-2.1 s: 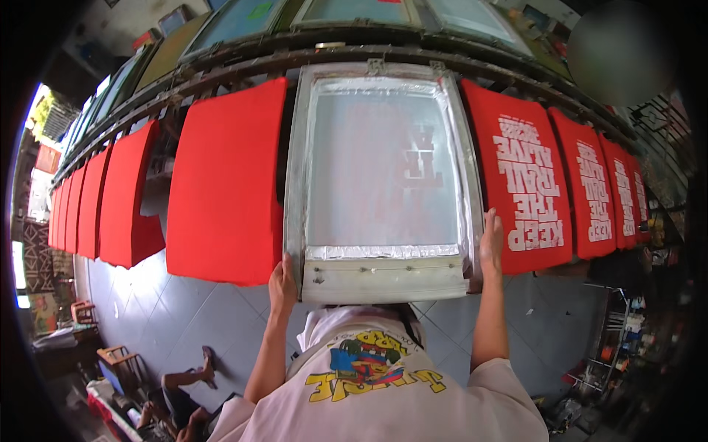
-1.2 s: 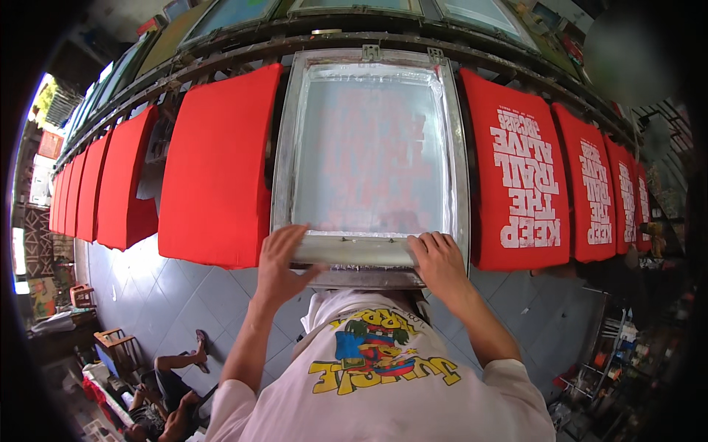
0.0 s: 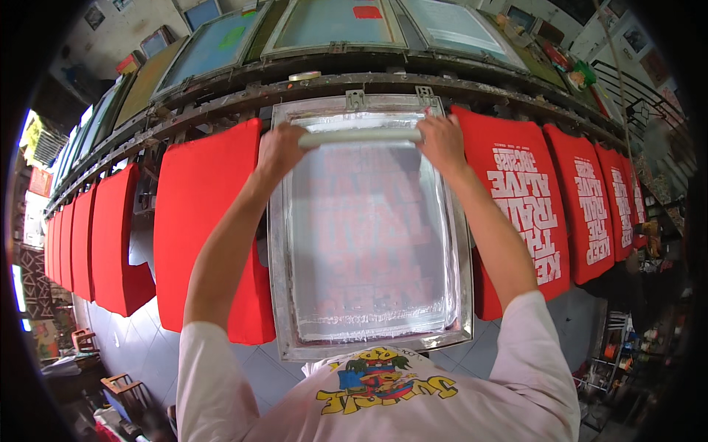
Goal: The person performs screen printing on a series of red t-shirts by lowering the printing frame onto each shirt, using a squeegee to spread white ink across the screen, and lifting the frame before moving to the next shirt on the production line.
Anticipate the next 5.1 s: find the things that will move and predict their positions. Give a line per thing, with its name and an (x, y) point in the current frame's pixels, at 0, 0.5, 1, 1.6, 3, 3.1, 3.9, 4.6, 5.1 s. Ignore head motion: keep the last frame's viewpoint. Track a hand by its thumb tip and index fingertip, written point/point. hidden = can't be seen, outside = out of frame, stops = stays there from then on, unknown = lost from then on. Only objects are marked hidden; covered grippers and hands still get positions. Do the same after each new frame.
wide metal squeegee: (361, 137) (361, 124) (375, 310) (377, 353) (371, 274) (379, 340) (367, 251) (366, 189) (378, 352)
left hand: (314, 146)/(306, 136) (322, 132)/(312, 120) (312, 320)/(316, 306) (324, 369)/(322, 352) (305, 281)/(304, 267) (314, 352)/(317, 339) (305, 264)/(314, 245) (310, 204)/(299, 184) (324, 372)/(327, 352)
right hand: (418, 140)/(419, 130) (408, 130)/(415, 121) (437, 306)/(437, 305) (441, 345)/(437, 340) (436, 272)/(438, 259) (442, 335)/(440, 330) (431, 245)/(426, 236) (429, 198)/(433, 180) (439, 346)/(434, 340)

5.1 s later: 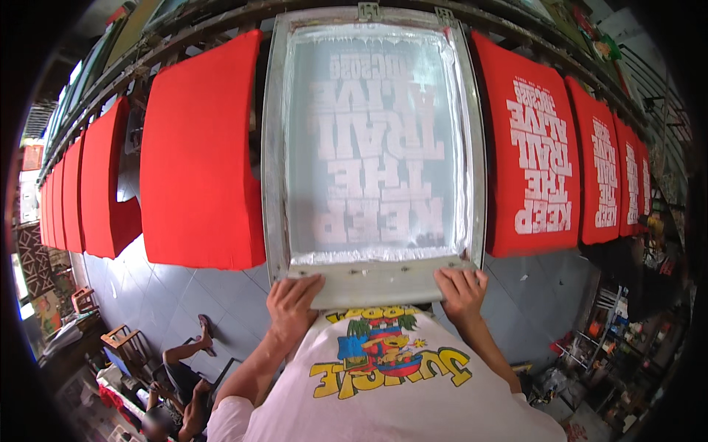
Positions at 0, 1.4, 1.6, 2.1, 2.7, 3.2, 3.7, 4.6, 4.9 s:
metal screen printing frame: (373, 151) (373, 151) (373, 151) (376, 140) (373, 139) (301, 153) (186, 228) (226, 156) (229, 154)
wide metal squeegee: (377, 284) (373, 274) (372, 268) (373, 265) (374, 276) (311, 305) (215, 342) (191, 272) (190, 266)
left hand: (317, 305)/(321, 281) (308, 285)/(314, 272) (313, 285)/(317, 271) (261, 257)/(265, 267) (249, 214)/(264, 245) (186, 270)/(209, 271) (135, 330)/(152, 323) (134, 229)/(147, 241) (137, 226)/(147, 240)
right hand: (445, 282)/(441, 274) (444, 280)/(437, 268) (439, 277)/(431, 265) (470, 251)/(489, 232) (500, 198)/(491, 197) (440, 206)/(438, 206) (243, 261)/(261, 254) (274, 210)/(290, 221) (275, 200)/(292, 206)

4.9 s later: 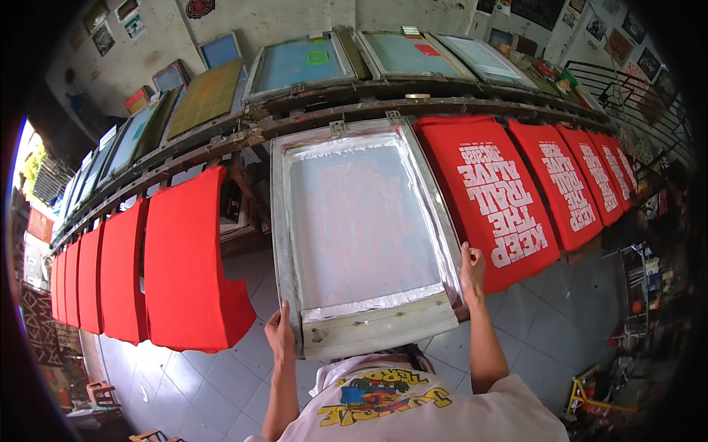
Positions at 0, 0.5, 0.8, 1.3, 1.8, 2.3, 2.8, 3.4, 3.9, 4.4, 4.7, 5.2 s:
wide metal squeegee: (378, 328) (381, 328) (380, 325) (374, 309) (377, 306) (338, 143) (352, 194) (384, 321) (379, 304) (345, 178) (338, 137) (388, 339)
left hand: (284, 302)/(292, 319) (289, 304)/(292, 310) (277, 300)/(277, 299) (330, 324)/(330, 301) (321, 320)/(323, 305) (305, 156)/(296, 147) (315, 207)/(302, 195) (332, 342)/(333, 326) (325, 321)/(328, 302) (304, 188)/(304, 177) (308, 158)/(294, 142) (333, 359)/(336, 341)
right hand: (465, 244)/(464, 252) (447, 263)/(459, 254) (422, 334)/(420, 319) (421, 290)/(419, 284) (434, 290)/(434, 288) (384, 139)/(383, 131) (401, 185)/(401, 183) (442, 304)/(438, 301) (433, 282)/(429, 281) (396, 167)/(392, 164) (388, 143)/(385, 129) (447, 318)/(440, 313)

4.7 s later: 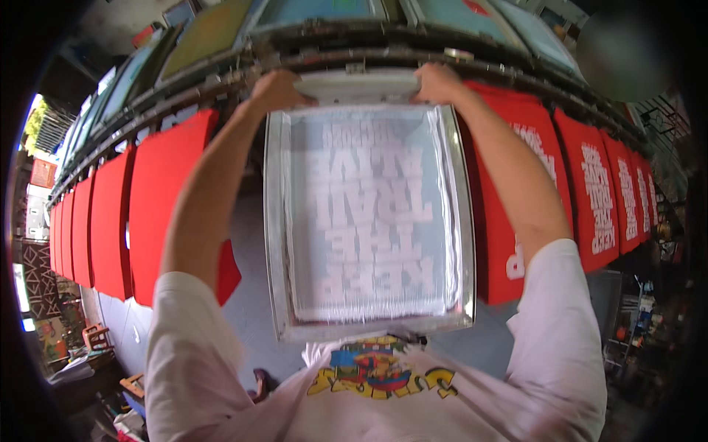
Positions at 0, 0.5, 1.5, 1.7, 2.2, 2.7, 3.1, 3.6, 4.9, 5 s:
metal screen printing frame: (368, 203) (368, 203) (368, 203) (368, 203) (368, 203) (368, 203) (370, 207) (372, 208) (191, 276) (187, 269)
wide metal squeegee: (358, 87) (378, 334) (364, 141) (359, 86) (374, 298) (372, 321) (374, 318) (374, 325) (225, 373) (216, 364)
left hand: (318, 109)/(303, 87) (315, 348)/(320, 332) (309, 147)/(312, 132) (319, 107)/(308, 91) (308, 307)/(310, 296) (330, 342)/(317, 331) (268, 310)/(284, 321) (265, 288)/(276, 309) (156, 357)/(171, 357) (149, 347)/(164, 349)
right hand: (419, 106)/(420, 87) (445, 330)/(439, 323) (426, 139)/(420, 133) (412, 101)/(416, 84) (445, 294)/(437, 286) (430, 336)/(426, 319) (472, 292)/(476, 292) (477, 262)/(480, 271) (251, 320)/(272, 317) (242, 310)/(264, 308)

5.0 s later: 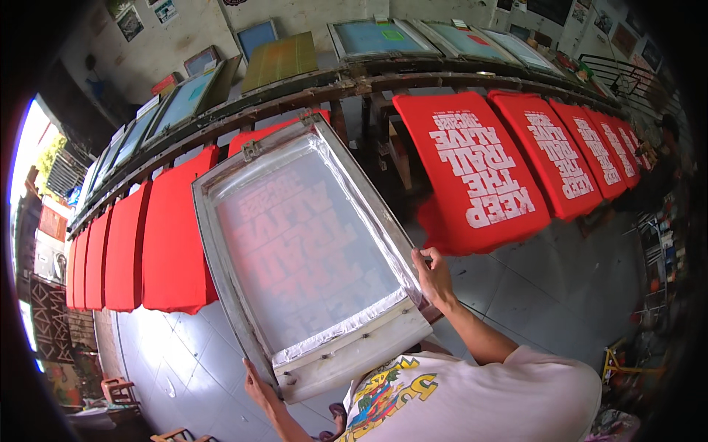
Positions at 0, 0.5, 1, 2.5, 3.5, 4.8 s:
metal screen printing frame: (306, 252) (289, 214) stops
wide metal squeegee: (354, 354) (295, 312) (290, 304) (274, 276) (279, 149) (323, 218)
left hand: (243, 360)/(261, 364) (203, 289)/(214, 311) (210, 277)/(213, 298) (244, 289)/(236, 262) (240, 165)/(238, 159) (305, 178)/(309, 175)
right hand: (412, 250)/(419, 258) (382, 233)/(388, 244) (379, 229)/(386, 242) (319, 261)/(319, 256) (321, 139)/(318, 132) (321, 263)/(337, 263)

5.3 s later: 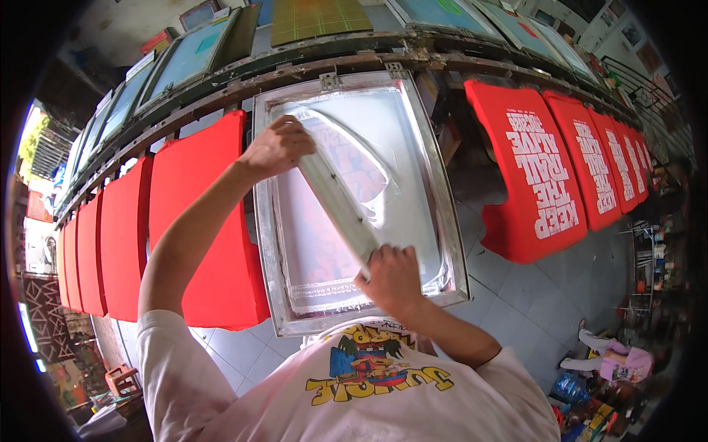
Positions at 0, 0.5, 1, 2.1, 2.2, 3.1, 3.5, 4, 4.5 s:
wide metal squeegee: (337, 208) (333, 96) (325, 95) (354, 199) (366, 179) (334, 98) (350, 192) (373, 309) (373, 319)
left hand: (300, 155)/(310, 149) (290, 108)/(284, 97) (283, 119)/(276, 104) (393, 272)/(368, 265) (378, 257)/(358, 242) (296, 114)/(285, 100) (300, 205)/(291, 193) (312, 326)/(316, 309) (314, 335)/(317, 319)
right hand: (361, 270)/(378, 260) (387, 92)/(382, 88) (380, 92)/(372, 80) (347, 134)/(344, 142) (381, 114)/(376, 119) (381, 102)/(384, 90) (411, 186)/(412, 177) (439, 296)/(435, 294) (437, 306)/(432, 302)

